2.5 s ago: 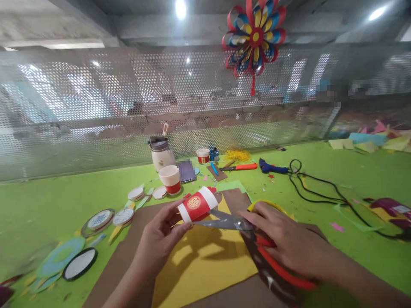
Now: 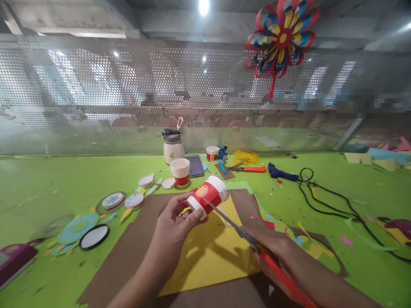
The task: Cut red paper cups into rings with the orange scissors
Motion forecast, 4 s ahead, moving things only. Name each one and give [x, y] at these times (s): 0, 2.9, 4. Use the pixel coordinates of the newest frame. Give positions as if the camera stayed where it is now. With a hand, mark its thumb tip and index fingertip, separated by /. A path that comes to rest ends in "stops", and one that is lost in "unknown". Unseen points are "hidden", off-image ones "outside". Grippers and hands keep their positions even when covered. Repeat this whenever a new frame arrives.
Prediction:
right hand: [254, 254]/[233, 231] [251, 252]/[236, 249] [248, 258]/[231, 252]

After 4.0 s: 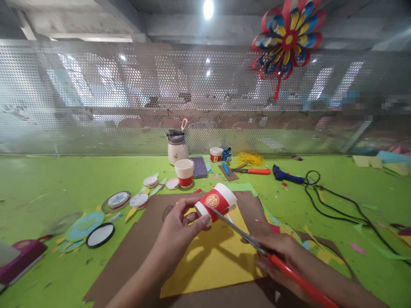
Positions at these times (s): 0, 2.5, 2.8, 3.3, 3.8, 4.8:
left hand: [211, 212]/[203, 203] [203, 204]/[205, 202] [201, 207]/[204, 207] [204, 207]/[207, 207] stops
right hand: [253, 262]/[236, 254] [255, 265]/[238, 254] [253, 261]/[237, 247] [260, 258]/[239, 234] [251, 257]/[240, 251] [250, 265]/[231, 250]

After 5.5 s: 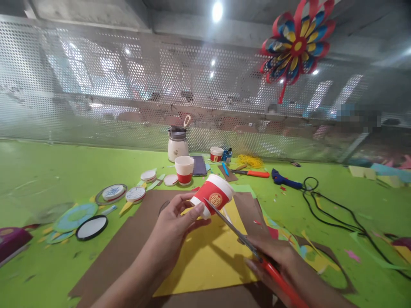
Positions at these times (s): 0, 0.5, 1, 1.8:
left hand: [205, 201]/[202, 197] [210, 206]/[204, 197] [211, 209]/[200, 195] [212, 212]/[203, 203]

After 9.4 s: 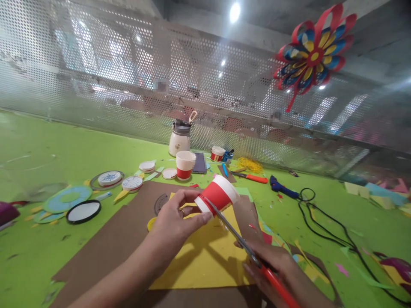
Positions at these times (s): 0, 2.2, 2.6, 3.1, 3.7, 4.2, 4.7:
left hand: [213, 210]/[203, 197] [206, 200]/[204, 199] stops

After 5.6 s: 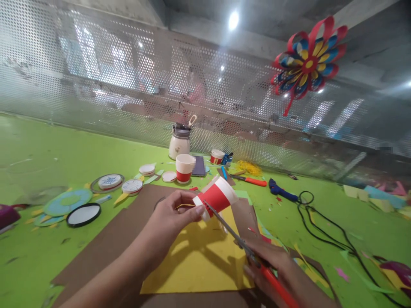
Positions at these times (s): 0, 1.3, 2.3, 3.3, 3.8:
right hand: [248, 260]/[237, 243] [241, 272]/[227, 255] [241, 269]/[226, 252] [243, 271]/[228, 252] [242, 268]/[227, 255]

